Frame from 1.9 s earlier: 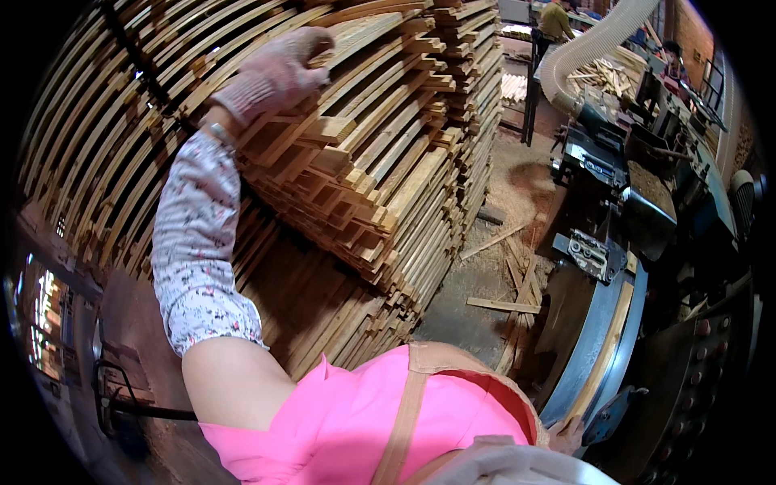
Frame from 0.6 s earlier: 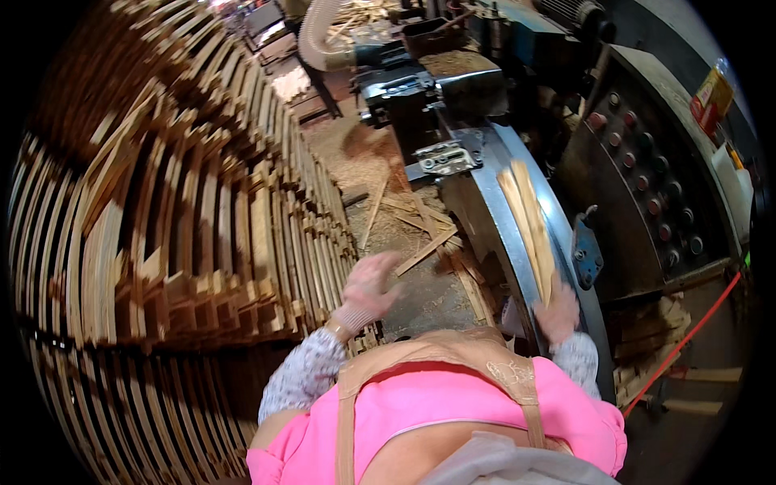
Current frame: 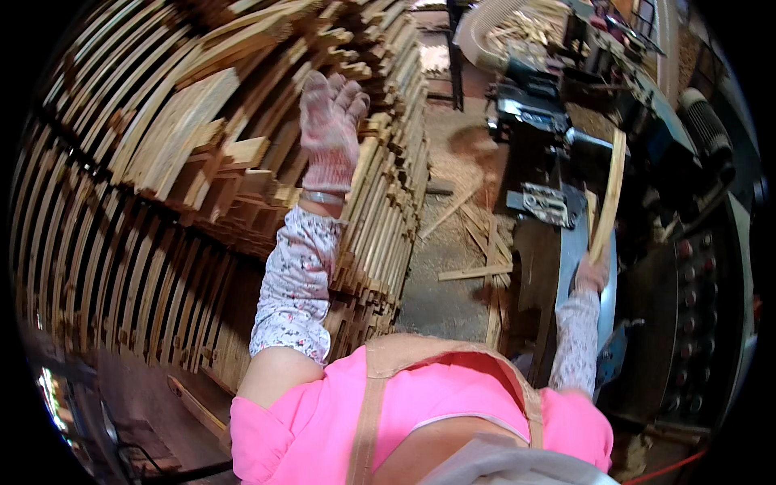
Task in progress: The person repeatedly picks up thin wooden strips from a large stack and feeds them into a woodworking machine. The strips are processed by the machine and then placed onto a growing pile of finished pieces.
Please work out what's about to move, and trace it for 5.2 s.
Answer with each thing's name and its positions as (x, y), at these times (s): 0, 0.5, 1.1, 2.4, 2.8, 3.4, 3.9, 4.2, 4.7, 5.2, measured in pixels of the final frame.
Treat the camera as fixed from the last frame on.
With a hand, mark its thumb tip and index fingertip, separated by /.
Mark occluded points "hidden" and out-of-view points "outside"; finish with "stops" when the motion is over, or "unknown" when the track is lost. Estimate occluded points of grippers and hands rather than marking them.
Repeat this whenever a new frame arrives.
curved wooden strips: (610, 194) (582, 280) (597, 231) hidden hidden hidden hidden hidden hidden hidden
curved wooden strips: (242, 39) (236, 42) (442, 95) (581, 320) (590, 240) (599, 213) hidden hidden hidden hidden
curved wooden strips: hidden hidden (257, 26) (261, 33) (293, 46) (568, 284) (599, 199) (583, 267) (590, 255) (598, 236)
curved wooden strips: hidden hidden hidden hidden hidden (270, 19) (270, 19) (256, 25) (288, 31) (452, 89)
left hand: (303, 86)/(322, 74) (265, 62)/(235, 44) (505, 223)/(490, 197) (277, 52)/(272, 26) (391, 87)/(381, 83) (491, 245)/(482, 220) (315, 43)/(335, 49) (263, 6)/(285, 20) (306, 25)/(315, 27) (522, 254)/(518, 230)
right hand: (589, 254)/(605, 243) (568, 348)/(579, 339) (494, 246)/(518, 198) (557, 394)/(577, 383) (578, 299)/(592, 285) (547, 377)/(568, 361) (588, 274)/(605, 262) (568, 346)/(585, 333) (575, 323)/(590, 312) (521, 253)/(549, 214)

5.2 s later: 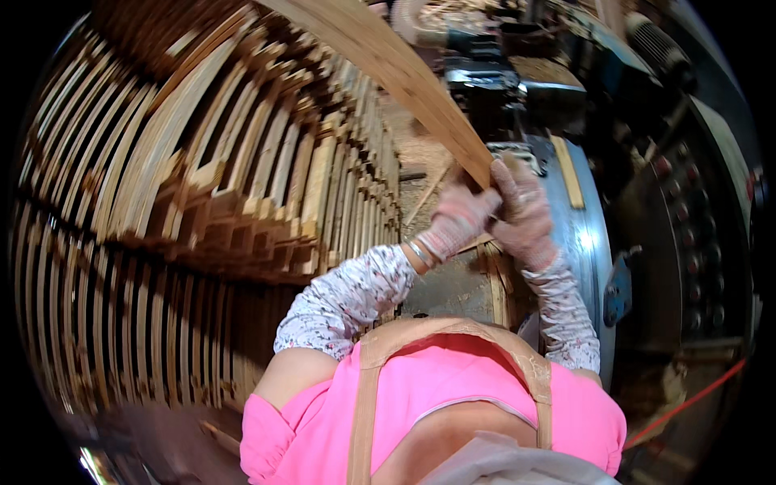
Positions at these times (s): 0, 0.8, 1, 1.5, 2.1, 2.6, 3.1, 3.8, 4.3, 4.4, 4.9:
curved wooden strips: (388, 67) (572, 135) (568, 165) (576, 215) (554, 157) hidden hidden hidden hidden hidden hidden
curved wooden strips: (196, 55) (196, 55) (196, 55) (206, 49) (334, 47) (572, 271) (573, 138) (572, 196) (576, 164) (576, 164) hidden
curved wooden strips: hidden hidden hidden (175, 126) (175, 126) (175, 126) (200, 86) (185, 94) (313, 5) (454, 76) (580, 249)
left hand: (498, 209)/(490, 187) (338, 39)/(341, 48) (251, 12)/(263, 26) (234, 12)/(247, 14) (468, 173)/(459, 158) (380, 67)/(364, 31) (219, 63)/(210, 53) (213, 83)/(194, 74) outside outside (486, 119)/(470, 98)
right hand: (495, 207)/(510, 161) (576, 205)/(590, 190) (572, 245)/(587, 228) (577, 287)/(588, 274) (456, 173)/(464, 115) (568, 351)/(590, 331) (576, 213)/(593, 203) (577, 266)/(586, 251) (499, 166)/(509, 130) (483, 175)/(510, 125) (572, 328)/(587, 312)

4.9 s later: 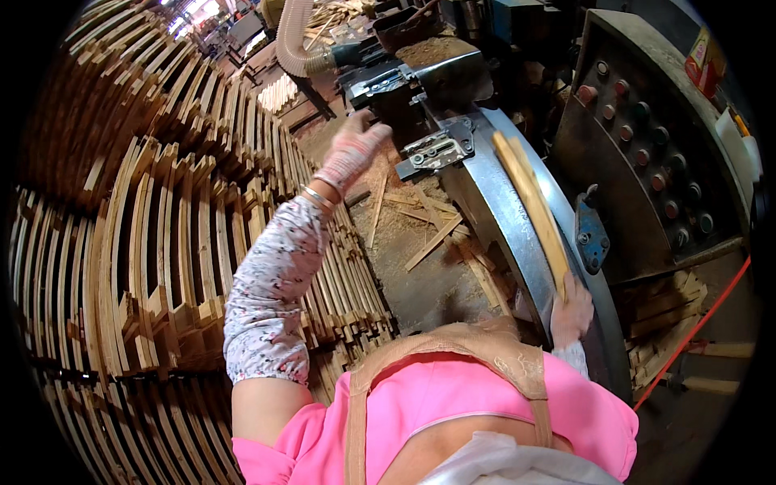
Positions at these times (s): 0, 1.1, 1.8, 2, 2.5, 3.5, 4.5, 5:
curved wooden strips: (533, 209) (480, 93) (509, 167) (487, 140) (479, 125) hidden hidden hidden
curved wooden strips: hidden (115, 203) (118, 183) (170, 158) (498, 193) (517, 191) (488, 130) hidden
curved wooden strips: hidden hidden hidden hidden hidden (109, 233) (478, 174) (500, 100)
left hand: (383, 131)/(363, 115) (117, 227)/(110, 210) (110, 212)/(114, 182) (188, 148)/(199, 132) (403, 136)/(426, 113) (112, 266)/(102, 253) (394, 135)/(422, 99) (194, 125)/(199, 83)
right hand: (557, 286)/(566, 266) (518, 164)/(528, 144) (548, 238)/(550, 224) (505, 184)/(511, 174) (539, 294)/(550, 264) (562, 284)/(568, 266) (530, 276)/(540, 249) (528, 179)/(539, 158)

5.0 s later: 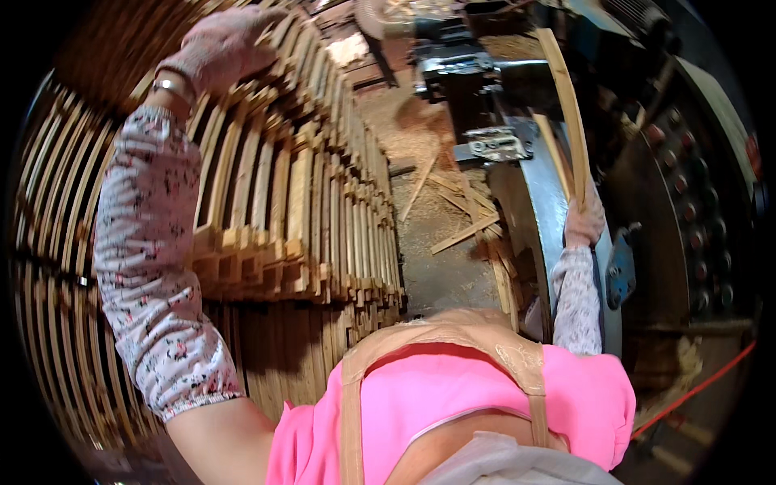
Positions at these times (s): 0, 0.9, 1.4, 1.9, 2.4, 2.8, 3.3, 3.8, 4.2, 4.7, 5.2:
curved wooden strips: (570, 115) (563, 173) (561, 148) hidden hidden hidden hidden hidden hidden hidden hidden
curved wooden strips: hidden (157, 115) (391, 89) (578, 208) (560, 164) (567, 201) (567, 161) hidden hidden hidden hidden
curved wooden strips: hidden hidden hidden hidden (134, 158) (137, 151) (328, 77) (567, 251) (550, 113) (580, 242) (550, 151)
curved wooden strips: hidden hidden hidden hidden hidden hidden hidden hidden hidden (121, 181) (142, 134)
left hand: (266, 52)/(282, 11) (133, 163)/(136, 133) (401, 93)/(445, 75) (258, 52)/(287, 7) (129, 153)/(122, 129) (122, 187)/(121, 168) (291, 82)/(333, 54) (400, 74)/(436, 33) (140, 90)/(139, 56) (119, 193)/(111, 188) (117, 184)/(111, 155)
right hand: (577, 199)/(593, 183) (575, 245)/(582, 234) (496, 203)/(504, 154) (576, 297)/(596, 280) (571, 243)/(583, 225) (579, 278)/(593, 260) (506, 185)/(535, 138) (572, 338)/(590, 319) (567, 187)/(582, 171) (579, 323)/(596, 308) (556, 191)/(569, 173)

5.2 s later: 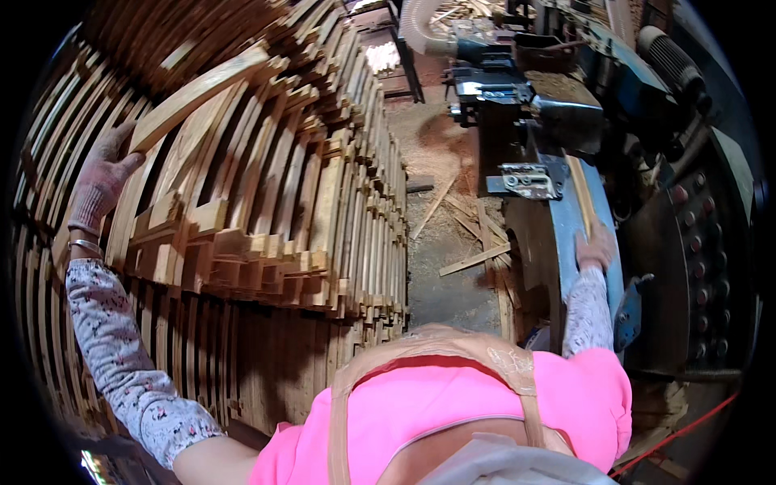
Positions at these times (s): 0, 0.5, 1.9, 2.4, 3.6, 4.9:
curved wooden strips: (582, 194) (600, 177) hidden hidden hidden hidden
curved wooden strips: (176, 107) (521, 138) (589, 225) (605, 200) hidden hidden
curved wooden strips: hidden hidden (155, 134) (445, 115) (591, 236) hidden
curved wooden strips: hidden hidden hidden hidden (144, 152) (591, 292)
left hand: (137, 156)/(135, 123) (539, 205)/(568, 184) (137, 171)/(136, 163) (409, 111)/(438, 95) (141, 179)/(130, 154) (397, 39)/(443, 6)
right hand: (581, 234)/(596, 218) (557, 268)/(578, 238) (590, 295)/(600, 282) (528, 229)/(554, 184) (592, 321)/(605, 306) (585, 367)/(603, 352)

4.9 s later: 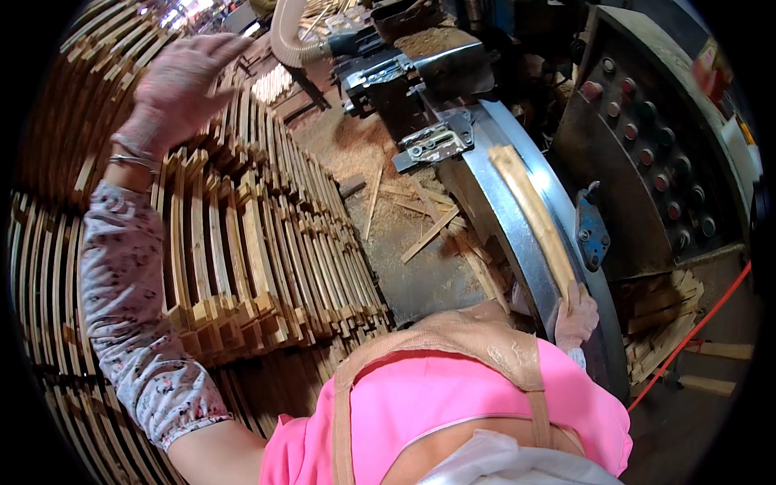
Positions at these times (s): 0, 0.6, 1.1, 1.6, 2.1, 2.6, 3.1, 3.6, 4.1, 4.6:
curved wooden strips: (537, 221) (503, 132) (502, 153) (492, 133) hidden hidden hidden hidden hidden hidden
curved wooden strips: hidden (85, 273) (87, 268) (266, 147) (532, 199) (475, 105) (513, 167) (487, 130) hidden hidden
curved wooden strips: hidden hidden hidden hidden hidden (85, 303) (88, 282) (208, 142) (537, 216) (470, 94)
left hand: (222, 86)/(247, 35) (84, 281)/(70, 262) (85, 320)/(74, 290) (218, 145)/(246, 109) (189, 105)/(211, 58) (77, 274)/(66, 253) (87, 326)/(79, 303) (145, 165)/(170, 119) (276, 92)/(304, 47) (82, 242)/(70, 218)
right hand: (564, 295)/(575, 274) (533, 212)/(542, 192) (534, 215)/(544, 192) (409, 194)/(402, 145) (558, 279)/(570, 254) (508, 173)/(518, 152) (547, 232)/(554, 216) (430, 161)/(435, 113) (565, 297)/(581, 277) (503, 161)/(513, 148)

